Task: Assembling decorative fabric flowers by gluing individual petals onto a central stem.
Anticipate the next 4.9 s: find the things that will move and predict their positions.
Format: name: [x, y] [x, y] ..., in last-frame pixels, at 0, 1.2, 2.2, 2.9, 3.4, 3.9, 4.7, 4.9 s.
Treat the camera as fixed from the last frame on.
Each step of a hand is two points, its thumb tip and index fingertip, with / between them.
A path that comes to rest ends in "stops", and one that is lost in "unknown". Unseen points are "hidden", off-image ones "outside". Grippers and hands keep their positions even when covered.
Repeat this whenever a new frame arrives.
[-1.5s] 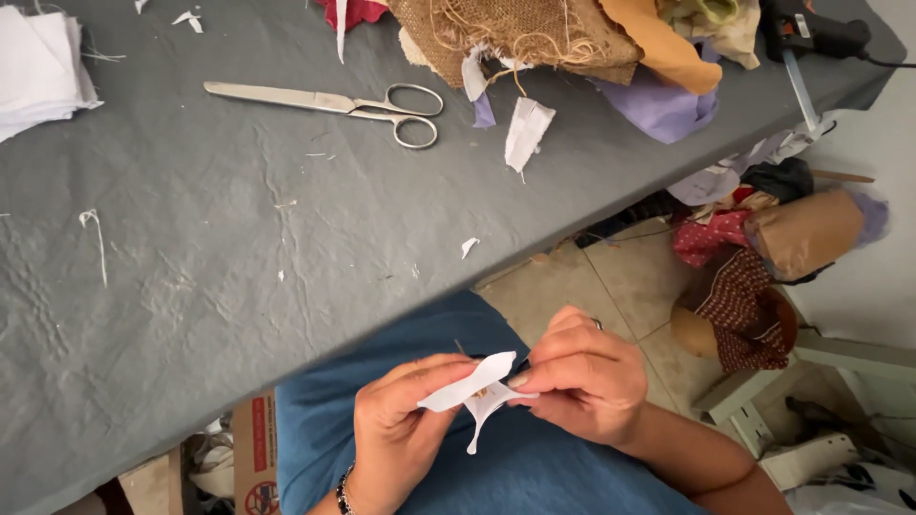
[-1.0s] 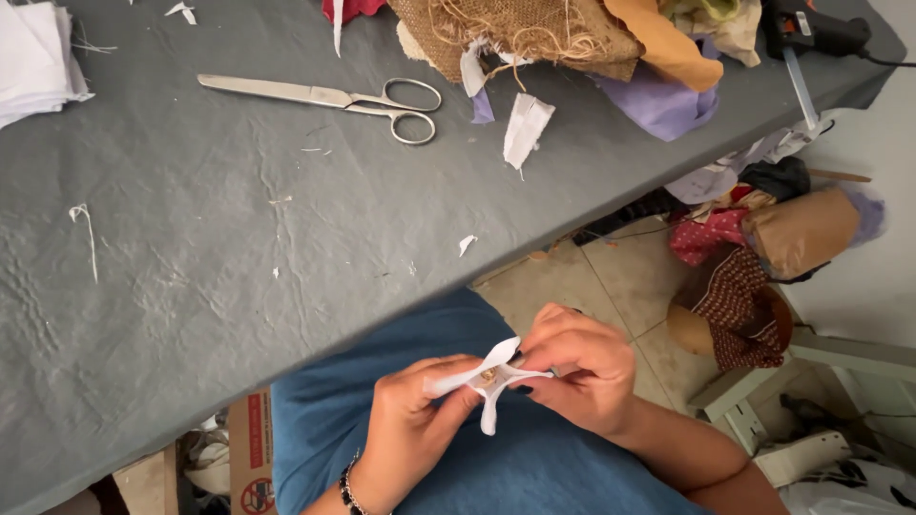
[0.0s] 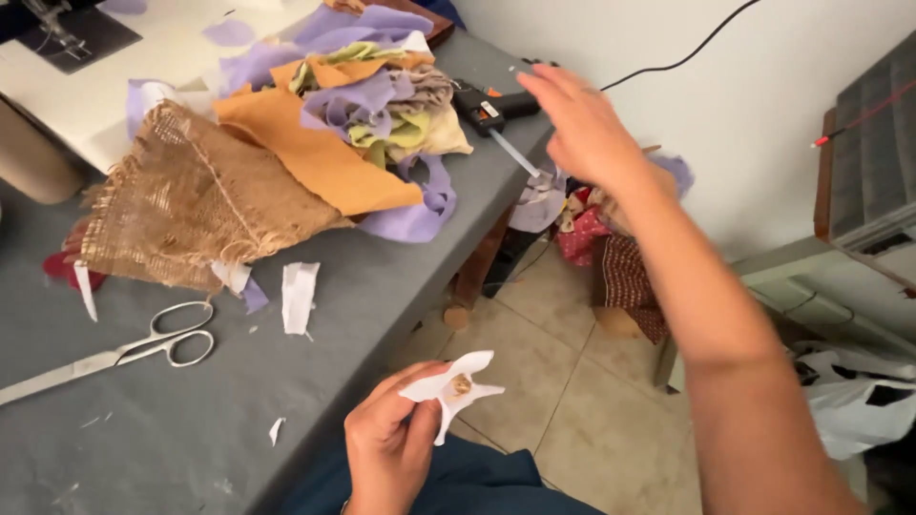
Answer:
white fabric flower on wooden stick: [455, 388] [585, 270] [578, 255] [563, 284] [564, 286] [574, 297] [576, 317] [576, 318]
black hot glue gun: [490, 107] [650, 226] [664, 165] [641, 221] [643, 222] [650, 224] [655, 237] [645, 232]
left hand: [433, 390]/[447, 376] [554, 270]/[562, 263] [568, 259]/[572, 249] [556, 273]/[560, 265] [559, 275]/[562, 266] [562, 276]/[574, 281] [561, 292]/[578, 289] [562, 293]/[578, 292]
right hand: [557, 137]/[520, 77] [620, 214]/[620, 208] [624, 195]/[629, 146] [608, 254]/[630, 211] [608, 255]/[635, 211] [614, 259]/[639, 216] [614, 272]/[644, 223] [610, 268]/[637, 220]

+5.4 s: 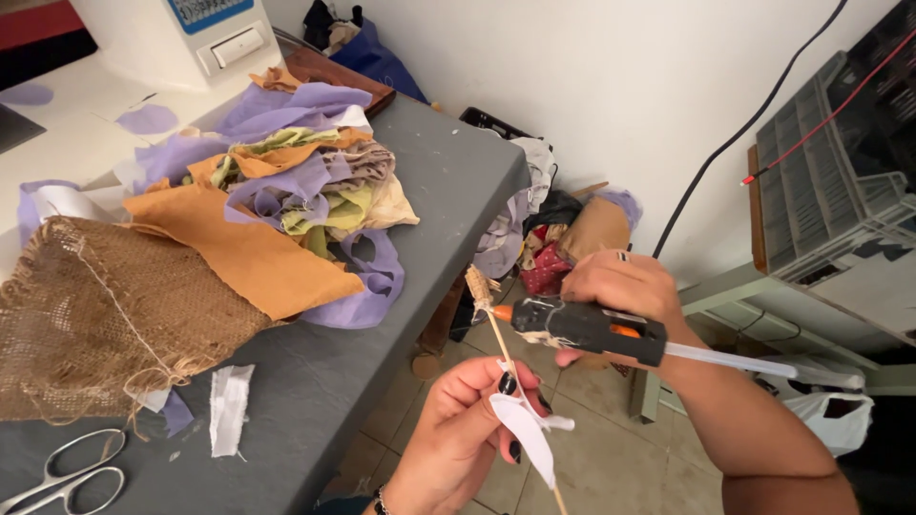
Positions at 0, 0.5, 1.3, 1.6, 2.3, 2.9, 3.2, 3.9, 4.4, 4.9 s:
white fabric flower on wooden stick: [521, 415] [522, 419] [417, 474] outside outside outside outside outside outside outside
black hot glue gun: [587, 328] [591, 329] [428, 186] stops
left hand: [518, 391]/[537, 384] [514, 394]/[533, 388] [391, 475]/[405, 455] outside/[345, 492] outside outside outside outside outside outside
right hand: [557, 366]/[578, 308] [555, 362]/[578, 307] [458, 192]/[432, 164] outside outside outside outside outside outside outside

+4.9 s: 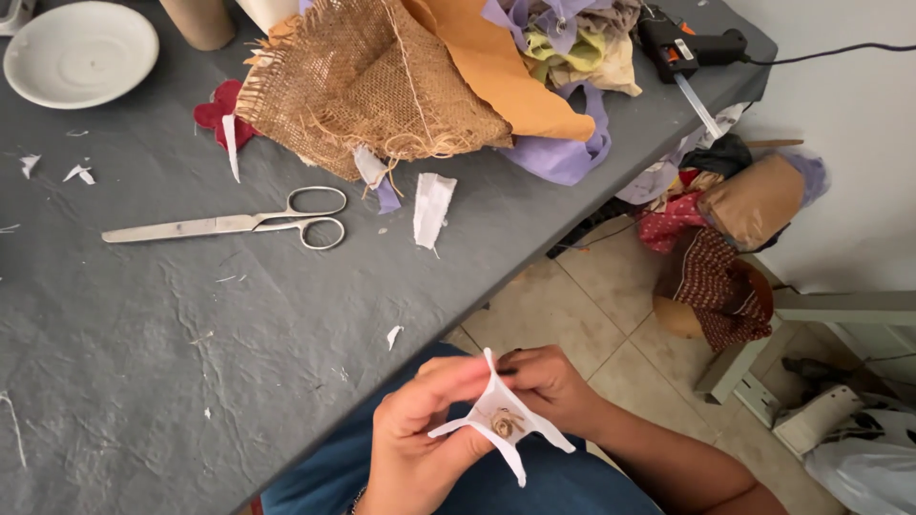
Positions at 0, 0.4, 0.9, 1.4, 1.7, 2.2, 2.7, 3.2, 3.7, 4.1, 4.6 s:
white fabric flower on wooden stick: [501, 421] [489, 411] [485, 406] [482, 407] [491, 417] [489, 442] [469, 501] [454, 488] [459, 480] [469, 476] [466, 473]
left hand: [503, 425]/[491, 366] [507, 422]/[506, 402] [505, 452]/[429, 355] [458, 437]/[454, 434] [452, 439]/[445, 433] [469, 459]/[459, 425] [441, 490]/[451, 474] [428, 462]/[440, 458] [429, 459]/[443, 455] [431, 464]/[442, 457] [434, 464]/[440, 455]
right hand: [494, 388]/[490, 396] [487, 402]/[494, 415] [481, 399]/[476, 406] [481, 398]/[476, 409] [476, 410]/[468, 400] [468, 435]/[461, 415] [503, 455]/[490, 406] [479, 471]/[469, 460] [485, 460]/[482, 456] [460, 483]/[438, 438] [457, 479]/[456, 408]

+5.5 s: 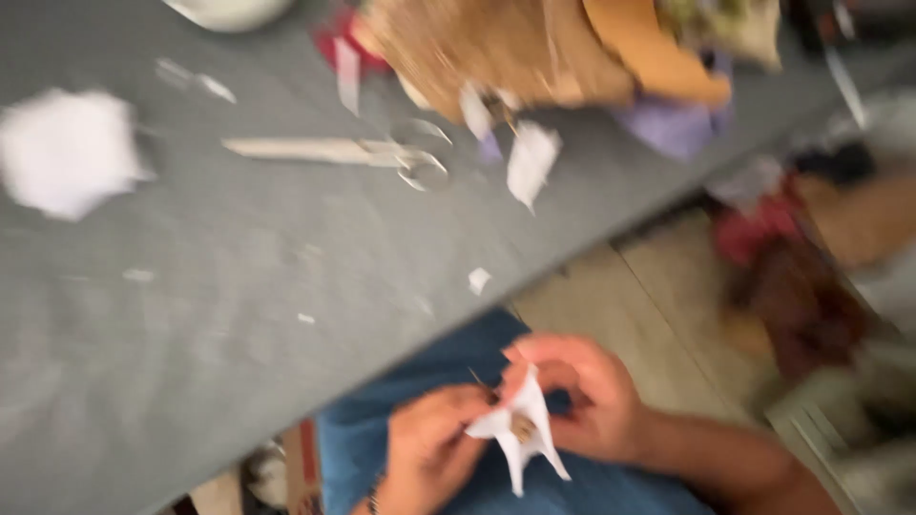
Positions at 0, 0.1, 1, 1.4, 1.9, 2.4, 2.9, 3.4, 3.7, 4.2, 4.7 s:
white fabric flower on wooden stick: [521, 428] [522, 428] [449, 409] [445, 408] [460, 435] [461, 433] [466, 444] [461, 430] stops
left hand: [493, 424]/[497, 412] [494, 429]/[494, 413] [432, 410]/[433, 402] [434, 409]/[432, 403] [451, 433]/[443, 422] [448, 428]/[441, 427] [461, 461]/[438, 431] [425, 486]/[421, 419] [438, 458]/[435, 421] [437, 460]/[450, 459] [436, 462]/[451, 446]
right hand: [522, 431]/[527, 350] [519, 433]/[526, 351] [478, 423]/[454, 338] [474, 418]/[450, 339] [474, 452]/[458, 372] [476, 452]/[464, 365] [477, 451]/[470, 383] [472, 436]/[466, 371] [473, 423]/[469, 373] [481, 428]/[474, 367] [473, 440]/[465, 375]

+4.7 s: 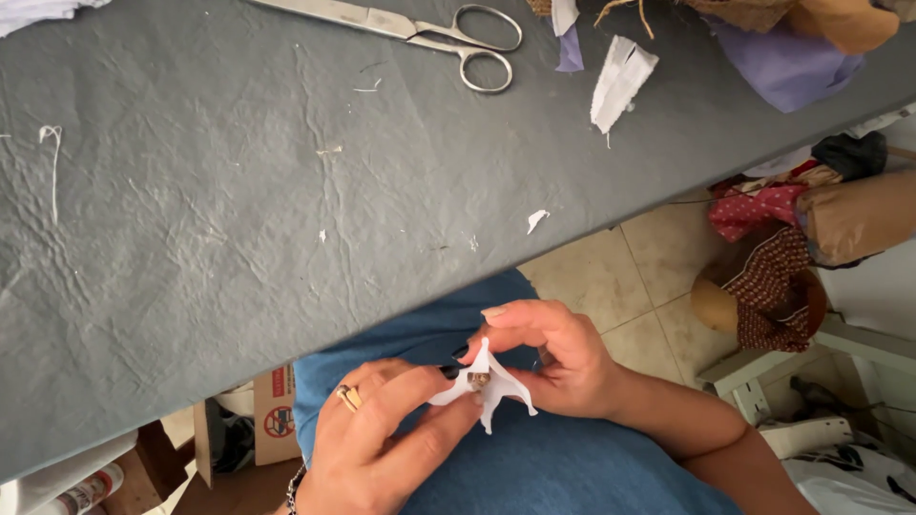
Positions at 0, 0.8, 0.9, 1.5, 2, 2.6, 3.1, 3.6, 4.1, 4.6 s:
white fabric flower on wooden stick: [484, 383] [478, 383] [489, 345] [476, 401] [480, 410] [489, 397] [500, 398] [511, 391] [481, 398] hidden
left hand: [460, 411]/[480, 395] [415, 417]/[435, 414] [386, 461]/[406, 437] [473, 420]/[433, 388] [461, 423]/[408, 398] [461, 408]/[416, 383] [460, 419]/[422, 385] [469, 395]/[478, 357] [489, 408]/[486, 385] unknown
right hand: [490, 386]/[491, 316] [500, 366]/[487, 343] [510, 343]/[504, 336] [508, 374]/[493, 368] [505, 374]/[494, 375] [515, 362]/[509, 367] [523, 366]/[509, 358] [523, 356]/[528, 332] [503, 351]/[502, 310] [666, 345]/[628, 329]

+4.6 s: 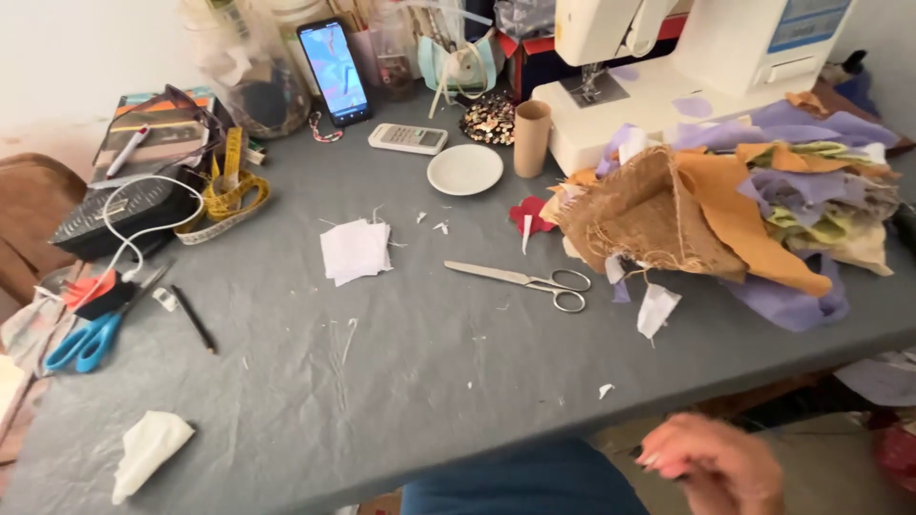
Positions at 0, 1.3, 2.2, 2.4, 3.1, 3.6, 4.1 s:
white fabric flower on wooden stick: hidden [395, 303] [407, 270] [425, 269] [425, 280] stops
white fabric square: [353, 249] [353, 249] [353, 249] [353, 249] [353, 249] [359, 244] [455, 259]
right hand: [674, 472]/[658, 471] [514, 277]/[512, 283] [494, 305]/[496, 294] [493, 308]/[493, 302] [501, 278]/[499, 279] [453, 263]/[442, 253] [468, 282]/[456, 263]

